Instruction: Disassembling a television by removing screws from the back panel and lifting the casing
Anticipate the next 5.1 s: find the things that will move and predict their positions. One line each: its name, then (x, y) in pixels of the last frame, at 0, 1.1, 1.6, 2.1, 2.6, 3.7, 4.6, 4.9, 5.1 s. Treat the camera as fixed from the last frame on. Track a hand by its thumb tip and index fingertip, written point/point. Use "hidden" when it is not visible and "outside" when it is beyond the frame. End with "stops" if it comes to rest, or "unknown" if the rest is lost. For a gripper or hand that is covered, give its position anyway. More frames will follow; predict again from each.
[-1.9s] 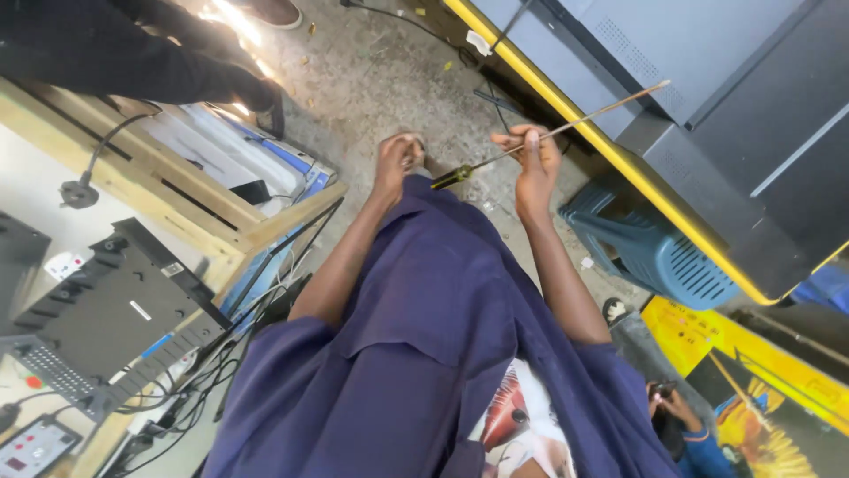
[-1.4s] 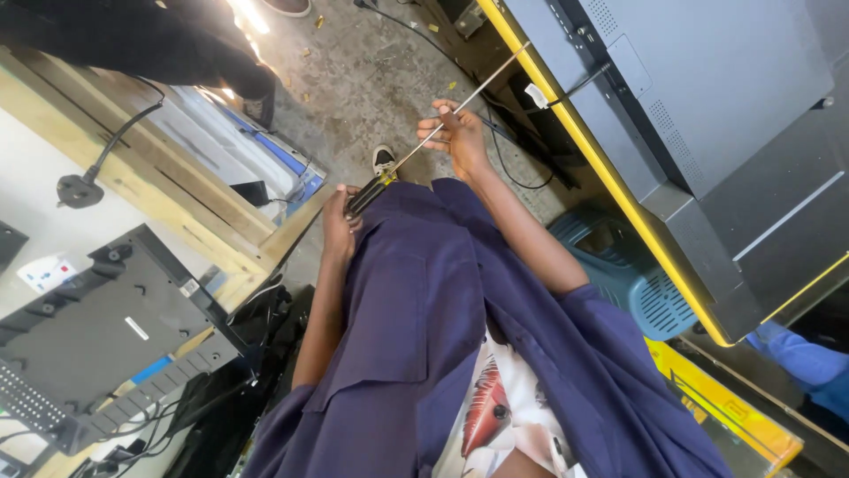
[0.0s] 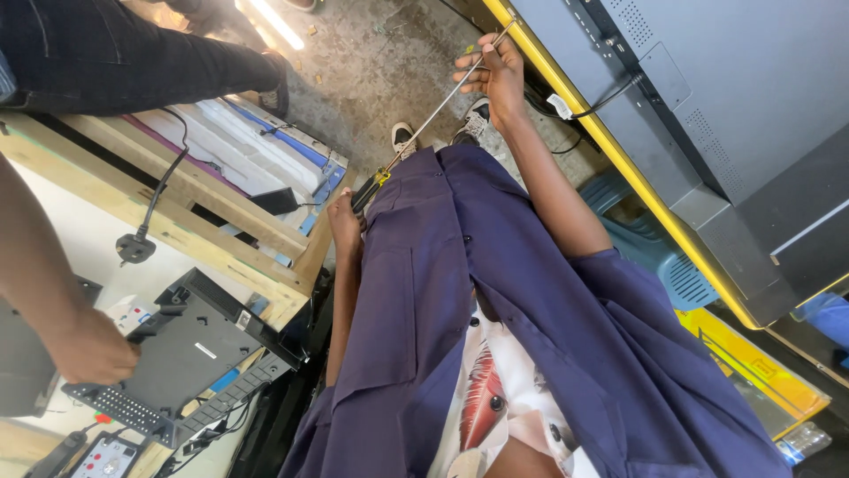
long screwdriver with black and yellow handle: (432, 116) (435, 121) (430, 117) (429, 122) (430, 119) (447, 119) (447, 122) (441, 129) (433, 134)
left hand: (346, 188)/(355, 201) (355, 198)/(368, 198) (348, 178)/(371, 208) (343, 185)/(376, 214) (352, 182)/(374, 212) (452, 124)/(437, 139) (448, 115)/(440, 146) (438, 116)/(439, 144) (435, 89)/(445, 102)
right hand: (487, 43)/(477, 44) (487, 41)/(480, 47) (480, 40)/(482, 51) (469, 56)/(460, 53) (466, 56)/(457, 66) (468, 64)/(471, 84) (476, 66)/(465, 81) (467, 76)/(458, 89) (451, 94)/(444, 108)

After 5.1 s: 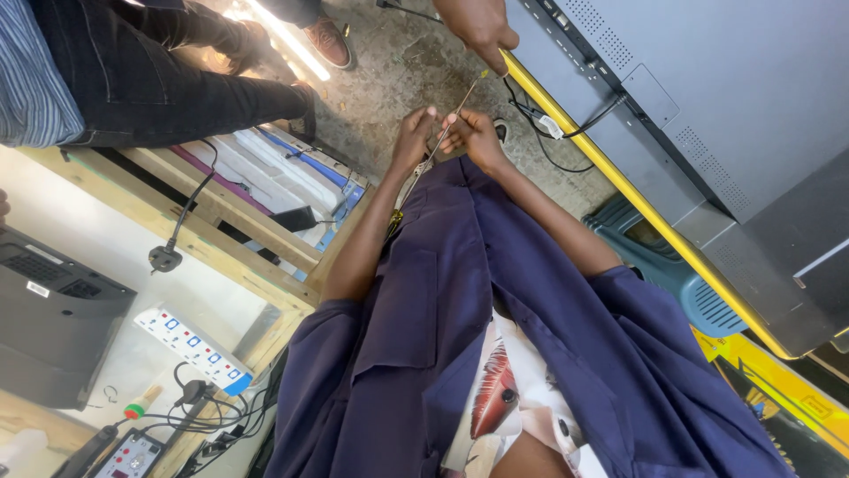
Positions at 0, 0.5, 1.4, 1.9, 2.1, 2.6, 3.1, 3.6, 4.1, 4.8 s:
long screwdriver with black and yellow handle: (432, 151) (414, 174) (475, 126) (431, 98) (391, 89) (293, 53) (296, 39) (362, 30) (433, 12) (490, 85)
left hand: (433, 109)/(444, 121) (426, 83)/(434, 102) (393, 217)/(387, 201) (383, 183)/(387, 188) (337, 158)/(326, 152) (286, 136)/(287, 140) (288, 125)/(287, 126) (322, 108)/(302, 125) (406, 100)/(389, 123) (467, 167)/(454, 192)
right hand: (448, 114)/(442, 127) (422, 144)/(418, 155) (503, 100)/(491, 110) (491, 36)/(477, 50) (446, 17)/(435, 32) outside outside (418, 12)/outside (675, 259)/(760, 250) (716, 287)/(760, 266)

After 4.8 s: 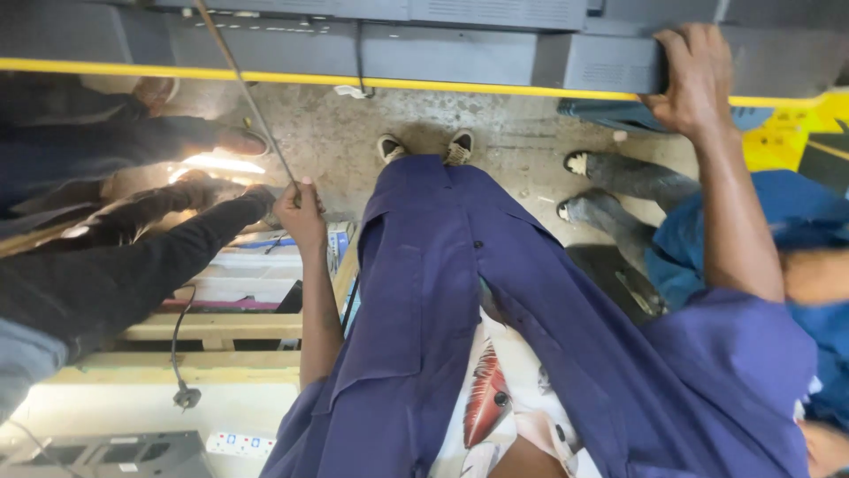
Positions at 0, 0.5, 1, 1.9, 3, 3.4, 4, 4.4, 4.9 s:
long screwdriver with black and yellow handle: (252, 101) (168, 109) (287, 76) outside outside outside outside outside outside
left hand: (301, 177)/(313, 202) (236, 163)/(254, 185) (395, 101)/(429, 111) (329, 65)/(331, 18) (325, 56)/(332, 20) (306, 40)/(316, 10) (323, 15)/(305, 19) (306, 13)/outside (310, 32)/(299, 29)
right hand: (643, 89)/(658, 33) (648, 95)/(666, 35) (442, 147)/(442, 81) unknown

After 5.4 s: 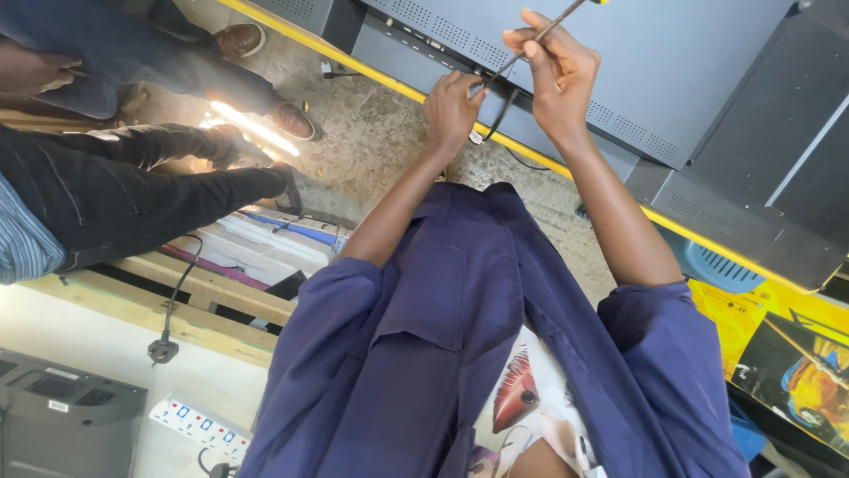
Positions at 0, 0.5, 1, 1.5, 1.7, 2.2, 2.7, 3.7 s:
long screwdriver with black and yellow handle: (547, 31) (722, 11) (776, 58) outside outside stops
long grey TV cover panel with speaker grilles: (504, 116) (504, 116) (504, 116) (504, 116) (504, 116) (506, 109) (511, 120) (478, 112)
left hand: (487, 94)/(482, 80) (439, 201)/(419, 219) (416, 229)/(412, 229) (553, 201)/(556, 199) (557, 199)/(563, 189) (551, 182)/(552, 170) (563, 176)/(557, 171) (576, 163)/(564, 158)
right hand: (530, 44)/(525, 15) (673, 62)/(657, 41) (753, 89)/(758, 83) (785, 87)/outside (694, 229)/(733, 166) (696, 232)/(731, 189) (699, 241)/(727, 192) (784, 243)/(788, 227)

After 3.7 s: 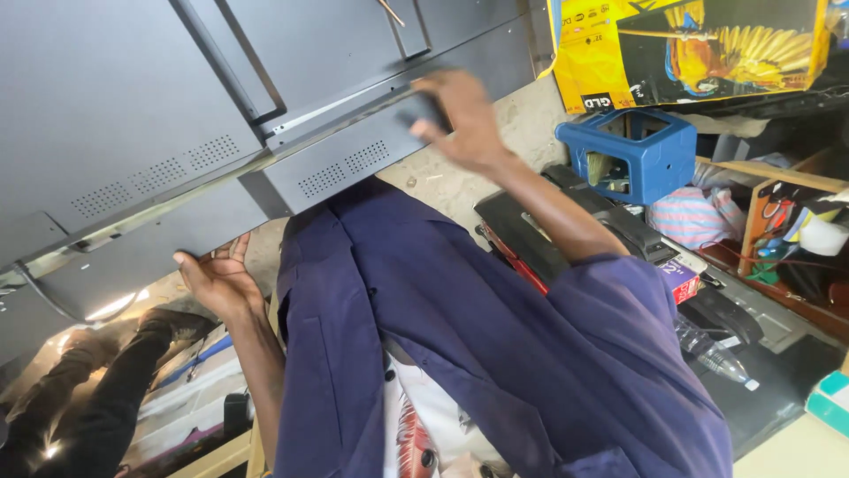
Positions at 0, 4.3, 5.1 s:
long grey TV cover panel with speaker grilles: (66, 289) (186, 323) (81, 277)
left hand: (178, 253)/(186, 237) (162, 295)/(167, 290) (204, 227)/(205, 227)
right hand: (422, 121)/(422, 90) (562, 48)/(548, 57) (561, 42)/(552, 55)

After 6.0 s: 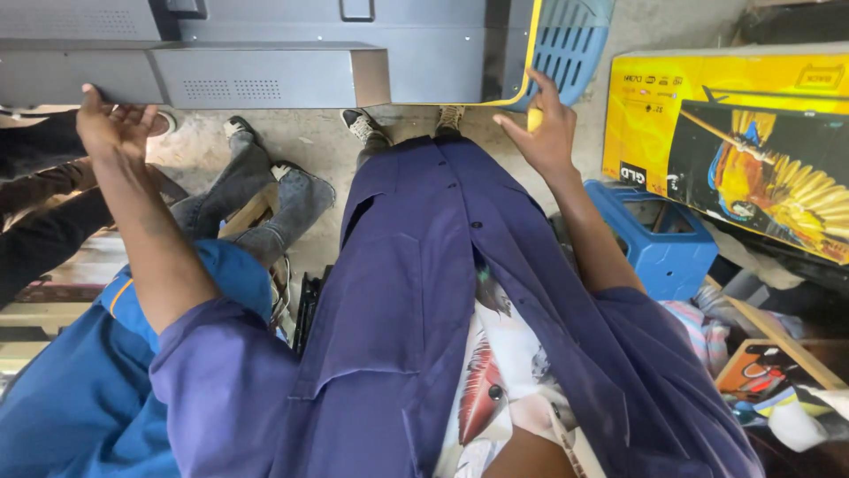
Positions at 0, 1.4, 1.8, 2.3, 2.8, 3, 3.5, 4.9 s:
long grey TV cover panel with speaker grilles: (119, 76) (157, 139) (136, 143) (112, 157) (125, 142) (125, 135) (131, 110) (101, 92)
small yellow plastic piece: (535, 119) (469, 170) (443, 169) (413, 157) (396, 148) (398, 146) (392, 135) hidden
left hand: (82, 83)/(114, 82) (46, 144)/(77, 174) (61, 157)/(85, 179) (125, 177)/(141, 155) (146, 158)/(167, 133) (162, 158)/(184, 138) (231, 132)/(244, 132) (147, 98)/(152, 91)
right hand: (495, 115)/(528, 70) (445, 197)/(465, 121) (422, 198)/(434, 128) (395, 193)/(405, 131) (386, 182)/(386, 151) (382, 163)/(386, 156) (358, 141)/(369, 136) (334, 134)/(327, 130)

